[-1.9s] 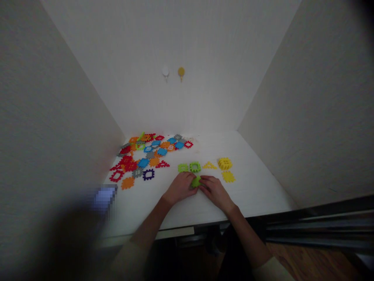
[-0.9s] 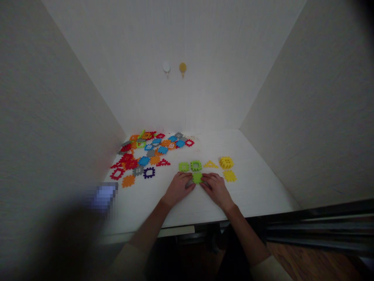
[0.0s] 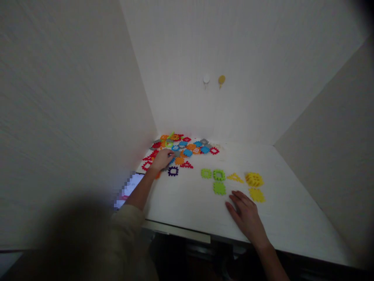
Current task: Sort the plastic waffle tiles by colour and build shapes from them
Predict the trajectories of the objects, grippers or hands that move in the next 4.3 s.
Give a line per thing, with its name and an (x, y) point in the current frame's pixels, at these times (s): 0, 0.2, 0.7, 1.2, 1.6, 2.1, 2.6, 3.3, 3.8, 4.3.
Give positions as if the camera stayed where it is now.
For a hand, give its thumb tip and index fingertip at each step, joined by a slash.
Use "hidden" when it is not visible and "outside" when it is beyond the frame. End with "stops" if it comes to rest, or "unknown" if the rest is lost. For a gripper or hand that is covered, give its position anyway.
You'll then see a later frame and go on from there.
green square frame tile: (169, 145) (169, 145) (171, 144) (170, 146) (166, 144) (170, 147) (191, 161) (215, 175) (219, 173) (221, 171)
left hand: (174, 154)/(174, 154) (169, 148)/(169, 148) (168, 147)/(169, 147) (168, 149)/(168, 149) (166, 148)/(166, 148) (172, 151)/(169, 144) (195, 166)/(188, 159) (215, 186)/(211, 171) (214, 179)/(213, 168) (218, 177)/(217, 168)
right hand: (229, 206)/(229, 197) (229, 205)/(230, 197) (229, 205)/(230, 197) (229, 205)/(230, 197) (229, 205)/(229, 197) (229, 204)/(229, 196) (228, 201)/(228, 191) (217, 186)/(218, 174) (221, 181)/(223, 170) (224, 178)/(224, 170)

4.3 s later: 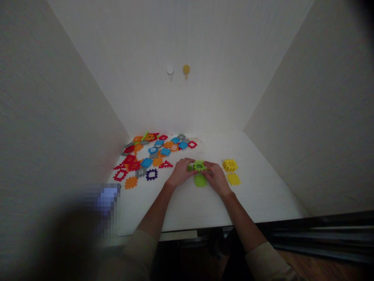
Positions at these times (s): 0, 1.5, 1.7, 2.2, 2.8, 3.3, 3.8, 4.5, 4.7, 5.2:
green triangle tile: (146, 137) (146, 137) (146, 137) (146, 137) (146, 137) (144, 137) (146, 137) (149, 143) (160, 156) (176, 178)
left hand: (197, 172)/(195, 163) (195, 173)/(195, 165) (195, 174)/(194, 165) (185, 177)/(184, 167) (170, 196)/(170, 186) (143, 142)/(143, 141) (143, 141)/(143, 140) (143, 143)/(145, 141) (152, 153)/(155, 150) (180, 173)/(182, 164)
right hand: (203, 172)/(202, 164) (203, 174)/(202, 167) (202, 174)/(202, 167) (204, 176)/(207, 166) (205, 201)/(206, 192) (205, 200)/(205, 191) (205, 200)/(205, 190) (205, 199)/(205, 190) (206, 199)/(205, 191) (203, 192)/(200, 184)

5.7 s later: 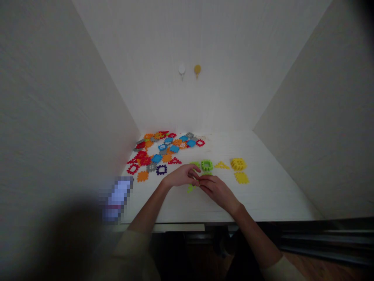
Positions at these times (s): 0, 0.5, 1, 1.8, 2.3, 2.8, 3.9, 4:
green triangle tile: (192, 185) (193, 176) stops
left hand: (199, 185)/(200, 174) (189, 181)/(191, 176) (189, 180)/(191, 180) (190, 181)/(192, 180) (193, 182)/(195, 182) (172, 154)/(171, 150) unknown
right hand: (201, 186)/(197, 184) (199, 180)/(198, 180) (197, 181)/(195, 181) (210, 183)/(209, 180) (212, 183)/(210, 179) (218, 194)/(218, 186) stops

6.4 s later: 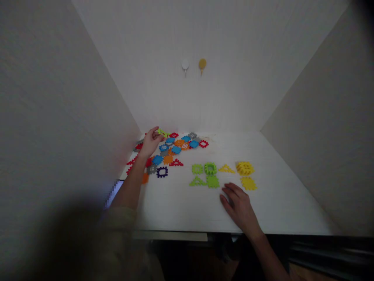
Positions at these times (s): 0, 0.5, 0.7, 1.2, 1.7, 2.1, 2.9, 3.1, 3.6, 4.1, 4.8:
green square frame tile: (163, 133) (177, 163) (190, 179) (208, 194) (204, 193) (202, 173) (211, 166) stops
left hand: (163, 136)/(159, 128) (178, 170)/(173, 156) (192, 188)/(185, 173) (207, 206)/(205, 188) (202, 202)/(200, 190) (199, 181)/(199, 172) (210, 173)/(209, 160) (210, 173)/(209, 160) (208, 174)/(207, 165) (205, 174)/(205, 163) (187, 209)/(187, 192)
right hand: (223, 198)/(222, 190) (222, 196)/(220, 186) (210, 194)/(209, 183) (212, 203)/(210, 191) (210, 201)/(209, 187) (209, 178)/(207, 170) (218, 171)/(215, 164) (218, 172)/(215, 166) (218, 172)/(215, 167) (219, 172)/(216, 165) (218, 207)/(215, 197)

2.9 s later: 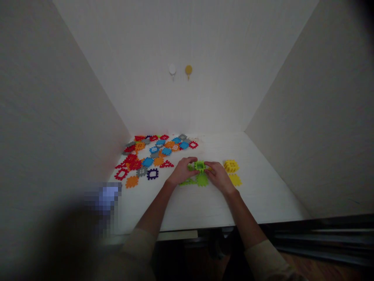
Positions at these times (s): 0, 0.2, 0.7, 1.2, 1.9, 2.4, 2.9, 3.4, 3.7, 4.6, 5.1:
green triangle tile: (160, 137) (160, 137) (160, 137) (160, 137) (160, 137) (160, 137) (160, 137) (160, 137) (157, 137) (153, 127) (195, 139)
left hand: (199, 172)/(197, 160) (199, 173)/(198, 160) (197, 173)/(196, 165) (194, 174)/(194, 163) (177, 209)/(177, 192) (156, 146)/(156, 144) (156, 142)/(156, 142) (150, 143)/(150, 142) (156, 139)/(155, 138) (156, 130)/(155, 129) (195, 136)/(196, 140)
right hand: (206, 170)/(204, 163) (206, 171)/(203, 165) (206, 171)/(203, 167) (207, 171)/(204, 164) (207, 204)/(204, 195) (207, 205)/(205, 196) (207, 204)/(206, 195) (207, 204)/(206, 195) (207, 204)/(206, 194) stops

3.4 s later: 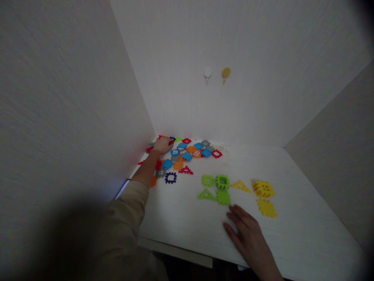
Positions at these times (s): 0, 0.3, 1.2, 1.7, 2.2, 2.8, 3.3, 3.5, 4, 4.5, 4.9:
green triangle tile: (179, 140) (180, 139) (178, 130) (221, 148) (212, 148) (201, 148) (200, 143) (195, 147) (217, 197) (220, 205) (217, 211)
pile of mixed-colour waffle tiles: (178, 157) (178, 157) (178, 157) (178, 157) (171, 156) (163, 154) (163, 158) stops
left hand: (172, 144)/(172, 143) (178, 141)/(178, 140) (180, 133)/(180, 131) (222, 145)/(222, 148) unknown
right hand: (228, 228)/(228, 216) (228, 228)/(228, 215) (228, 227)/(228, 214) (230, 226)/(227, 214) (230, 225)/(228, 214) (229, 225)/(227, 213) (229, 225)/(228, 214) (231, 225)/(229, 214) (224, 210)/(223, 199) (228, 214)/(225, 206) (224, 220)/(221, 213)

